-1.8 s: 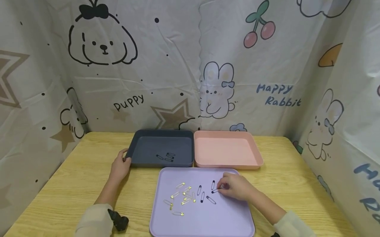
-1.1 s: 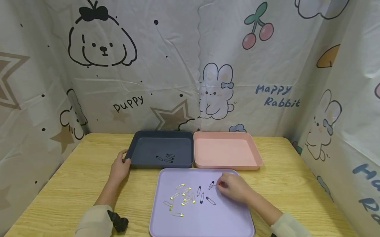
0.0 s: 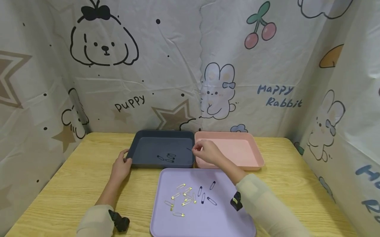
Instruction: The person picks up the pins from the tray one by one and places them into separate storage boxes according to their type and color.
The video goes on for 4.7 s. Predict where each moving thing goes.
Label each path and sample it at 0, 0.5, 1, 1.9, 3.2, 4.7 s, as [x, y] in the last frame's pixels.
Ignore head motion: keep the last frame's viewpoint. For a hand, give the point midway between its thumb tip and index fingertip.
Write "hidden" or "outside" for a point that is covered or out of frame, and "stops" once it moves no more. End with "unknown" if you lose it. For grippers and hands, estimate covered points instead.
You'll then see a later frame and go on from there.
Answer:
black safety pin: [189, 149] [181, 146] [176, 146] [171, 149] [176, 151] [176, 151]
right hand: [193, 151] [184, 147] [180, 147] [175, 149] [190, 148] [215, 182]

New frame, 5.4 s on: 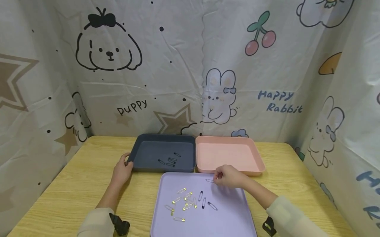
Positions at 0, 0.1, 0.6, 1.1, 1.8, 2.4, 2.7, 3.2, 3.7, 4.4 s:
black safety pin: [210, 180] [207, 175] [194, 158] [178, 150] [169, 154] [165, 159] stops
right hand: [214, 179] [213, 175] [198, 158] [185, 151] [173, 152] [169, 156] [168, 156] [167, 157] [172, 150] [189, 161]

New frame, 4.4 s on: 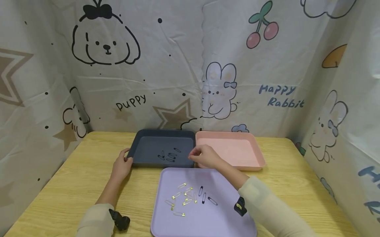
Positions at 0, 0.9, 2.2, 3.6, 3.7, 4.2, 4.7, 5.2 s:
black safety pin: [213, 201] [213, 201] [211, 177] [185, 139] [183, 138] [173, 139] [170, 143] [170, 146]
right hand: [189, 157] [215, 196] [215, 177] [189, 141] [187, 141] [177, 141] [174, 146] [173, 148]

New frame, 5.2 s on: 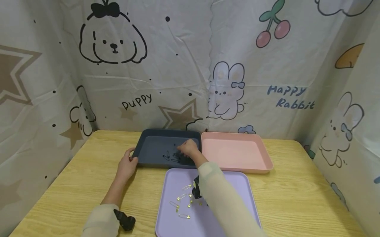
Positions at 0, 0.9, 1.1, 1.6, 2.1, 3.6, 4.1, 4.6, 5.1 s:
black safety pin: [209, 200] [209, 200] [209, 200] [209, 200] [209, 200] [209, 200] [207, 200] [205, 197] [208, 184]
right hand: [179, 149] [179, 144] [180, 145] [188, 152] [202, 160] [211, 194] [210, 197] [207, 195] [212, 184]

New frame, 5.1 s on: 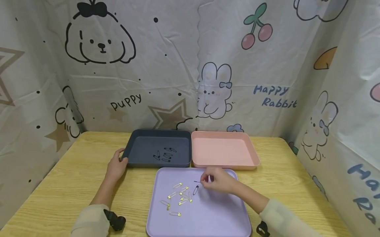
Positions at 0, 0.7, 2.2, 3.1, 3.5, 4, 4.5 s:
black safety pin: [198, 182] [186, 144] [174, 141] [174, 146] stops
right hand: [201, 181] [189, 145] [178, 137] [186, 145] [192, 156] [197, 174] [198, 185]

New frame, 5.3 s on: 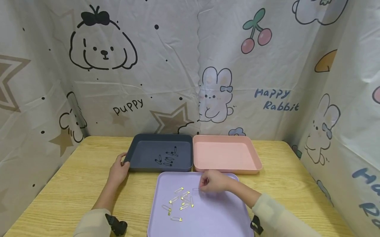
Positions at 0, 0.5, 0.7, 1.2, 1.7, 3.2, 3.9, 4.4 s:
black safety pin: [197, 190] [196, 177] [194, 173] [189, 166] [179, 159] [151, 161] [150, 163] [150, 163]
right hand: [201, 187] [201, 177] [199, 173] [194, 165] [184, 159] [154, 158] [163, 147] [200, 138]

